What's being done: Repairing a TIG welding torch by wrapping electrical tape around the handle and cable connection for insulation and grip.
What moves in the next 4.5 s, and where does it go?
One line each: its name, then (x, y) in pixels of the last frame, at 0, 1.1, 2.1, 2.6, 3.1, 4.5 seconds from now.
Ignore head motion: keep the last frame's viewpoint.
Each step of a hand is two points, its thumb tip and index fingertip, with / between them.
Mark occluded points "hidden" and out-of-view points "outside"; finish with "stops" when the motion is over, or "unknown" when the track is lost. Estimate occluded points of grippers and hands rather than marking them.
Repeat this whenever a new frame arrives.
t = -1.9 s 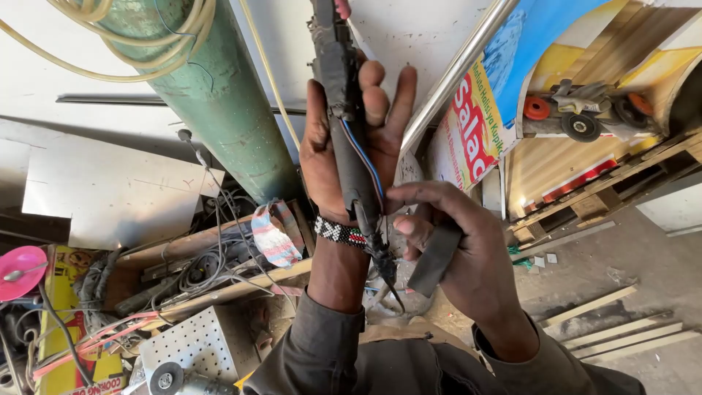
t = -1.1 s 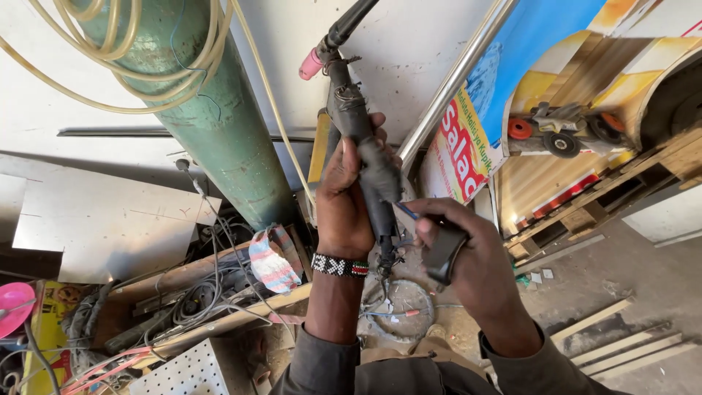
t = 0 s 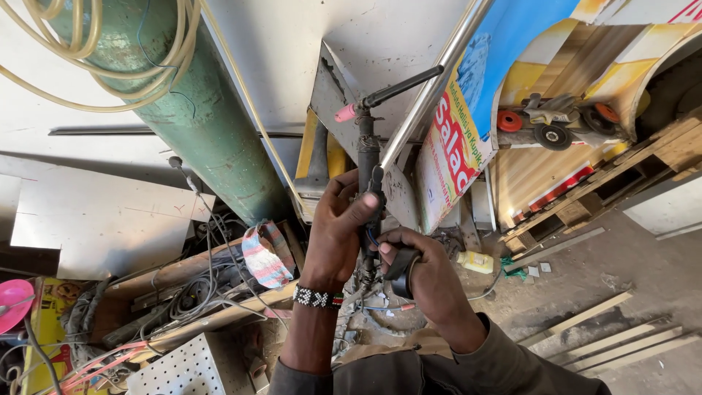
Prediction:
black TIG welding torch with pink nozzle: (370, 187) (371, 200) (371, 222) (369, 225) (372, 222) (378, 215)
roll of black electrical tape: (403, 272) (409, 261) (444, 294) (458, 295) (430, 289) (447, 226)
left hand: (375, 198)/(368, 175) (394, 240)/(361, 193) (389, 276)/(360, 218) (362, 259)/(358, 214) (368, 257)/(355, 224) (377, 248)/(368, 223)
right hand: (382, 245)/(373, 248) (386, 227)/(385, 217) (417, 266)/(403, 227) (438, 259)/(415, 224) (401, 261)/(405, 235) (459, 223)/(454, 197)

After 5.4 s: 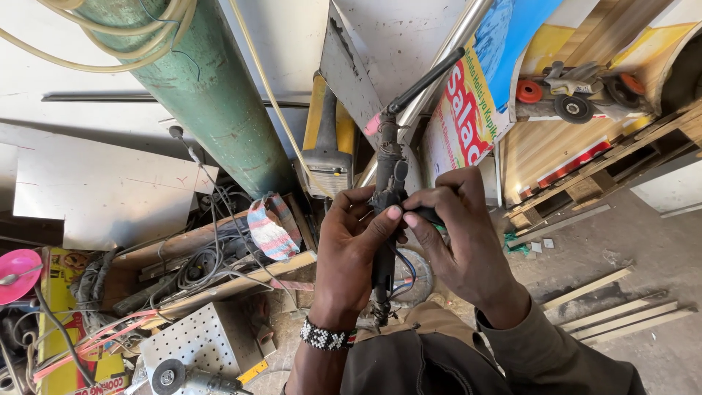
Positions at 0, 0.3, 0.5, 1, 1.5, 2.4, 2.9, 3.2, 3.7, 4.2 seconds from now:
black TIG welding torch with pink nozzle: (387, 187) (385, 190) (386, 191) (381, 197) (411, 208) (416, 213) (409, 214) (403, 213) (400, 214) (414, 172)
roll of black electrical tape: (432, 217) (438, 208) (440, 206) (432, 228) (442, 227) (403, 215) (381, 208) (376, 213) (363, 211) (364, 211)
left hand: (396, 212)/(380, 193) (393, 219)/(379, 195) (383, 216)/(380, 198) (372, 214)/(373, 205) (401, 238)/(398, 216) (417, 248)/(390, 240) (420, 254)/(395, 238) (405, 247)/(396, 240) (396, 244)/(383, 212) (397, 247)/(385, 241)
right hand: (413, 211)/(406, 196) (411, 215)/(398, 210) (408, 218)/(392, 214) (426, 241)/(421, 221) (423, 227)/(417, 221) (400, 234)/(388, 219) (395, 235)/(386, 216) (393, 227)/(376, 213) (409, 223)/(399, 198) (357, 237)/(364, 186)

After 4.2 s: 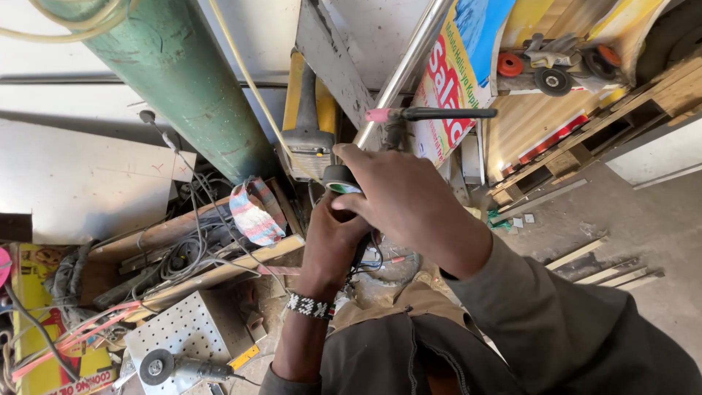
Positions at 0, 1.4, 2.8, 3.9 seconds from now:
black TIG welding torch with pink nozzle: (393, 137) (344, 174) (359, 163) (379, 174)
roll of black electrical tape: (342, 181) (417, 182) (405, 178) (348, 166)
left hand: (378, 216)/(365, 211) (345, 198)/(378, 195) (364, 190)/(354, 167) (391, 210)/(350, 211)
right hand: (336, 207)/(342, 155) (399, 189)/(392, 168) (381, 180)/(389, 167) (369, 184)/(358, 176)

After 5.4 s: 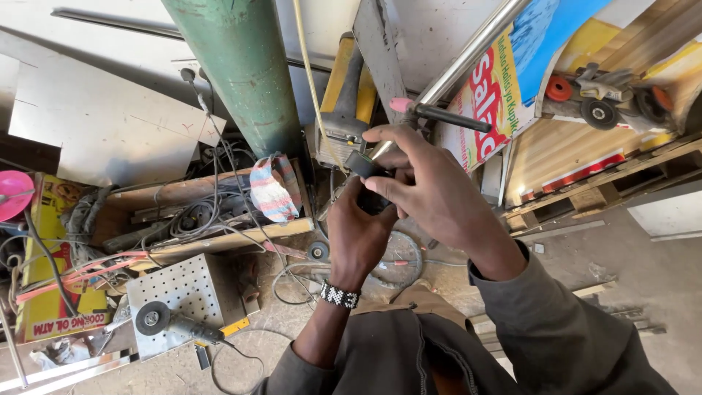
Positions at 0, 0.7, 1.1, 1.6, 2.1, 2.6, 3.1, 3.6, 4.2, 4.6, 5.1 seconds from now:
black TIG welding torch with pink nozzle: (412, 121) (386, 167) (398, 179) (402, 184) (402, 178) (404, 177) (406, 171) (410, 175) (389, 175) (388, 175) (411, 189)
roll of black electrical tape: (365, 168) (417, 217) (448, 213) (444, 204) (437, 223) (428, 217) (430, 207) (434, 209) (418, 199) (448, 208) hidden
left hand: (393, 209)/(387, 188) (394, 204)/(379, 181) (407, 221)/(398, 191) (424, 235)/(403, 201) (410, 206)/(407, 192) (416, 203)/(418, 186) (413, 196)/(419, 173) (420, 205)/(420, 177) (394, 194)/(405, 178) (385, 197)/(403, 187) (418, 230)/(399, 192)
right hand: (368, 181)/(365, 142) (408, 229)/(402, 208) (427, 216)/(442, 203) (427, 209)/(428, 194) (422, 191)/(417, 176) (425, 187)/(415, 177) (430, 178)/(426, 151) (430, 172)/(432, 157) (416, 208)/(406, 170) (429, 212)/(419, 199) (398, 212)/(378, 178)

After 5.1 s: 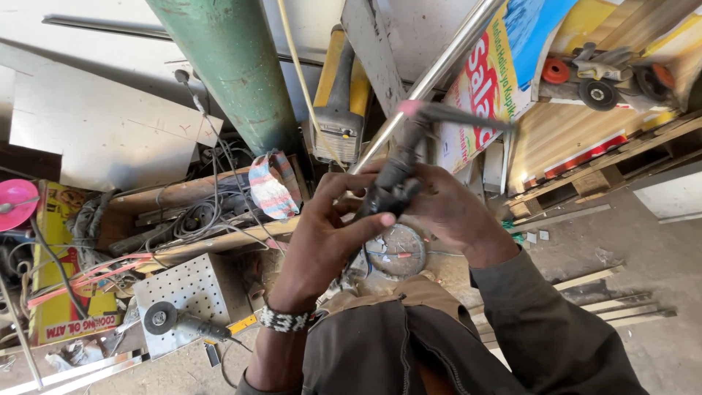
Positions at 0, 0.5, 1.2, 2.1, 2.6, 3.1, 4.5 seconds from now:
black TIG welding torch with pink nozzle: (393, 181) (387, 172) (387, 169) (370, 169) (364, 164) (364, 166) (363, 141)
roll of black electrical tape: hidden hidden (359, 229) (323, 182) (321, 178) (328, 187) (334, 191)
left hand: (399, 222)/(382, 184) (370, 190)/(338, 174) (340, 178)/(377, 218) (351, 189)/(347, 187) (351, 195)/(333, 162) (359, 203)/(349, 160) (354, 211)/(350, 183)
right hand: (379, 204)/(361, 171) (385, 194)/(383, 172) (369, 201)/(358, 178) (379, 209)/(377, 205) (376, 187)/(379, 166) (368, 196)/(384, 156) (326, 214)/(321, 174)

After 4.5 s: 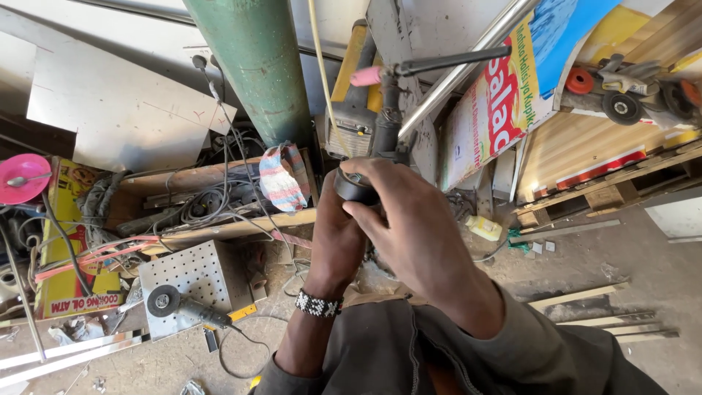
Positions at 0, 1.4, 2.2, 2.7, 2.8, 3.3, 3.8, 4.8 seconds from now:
black TIG welding torch with pink nozzle: (386, 137) (386, 155) (386, 153) (348, 137) (329, 144) (358, 144) (379, 163) (414, 139)
roll of black electrical tape: (356, 187) (414, 174) (341, 153) (343, 188) (374, 177) (395, 145) (386, 154) (367, 172)
left hand: (372, 207)/(370, 179) (358, 194)/(363, 186) (366, 190)/(365, 157) (342, 194)/(328, 157) (316, 185)/(316, 158) (337, 190)/(343, 178) (351, 197)/(357, 191) (409, 230)/(385, 219)
right hand: (346, 209)/(345, 168) (391, 170)/(385, 172) (447, 121)/(445, 114) (338, 225)/(335, 175) (367, 207)/(364, 160) (393, 166)/(392, 152) (367, 181)/(365, 165) (360, 198)/(365, 142)

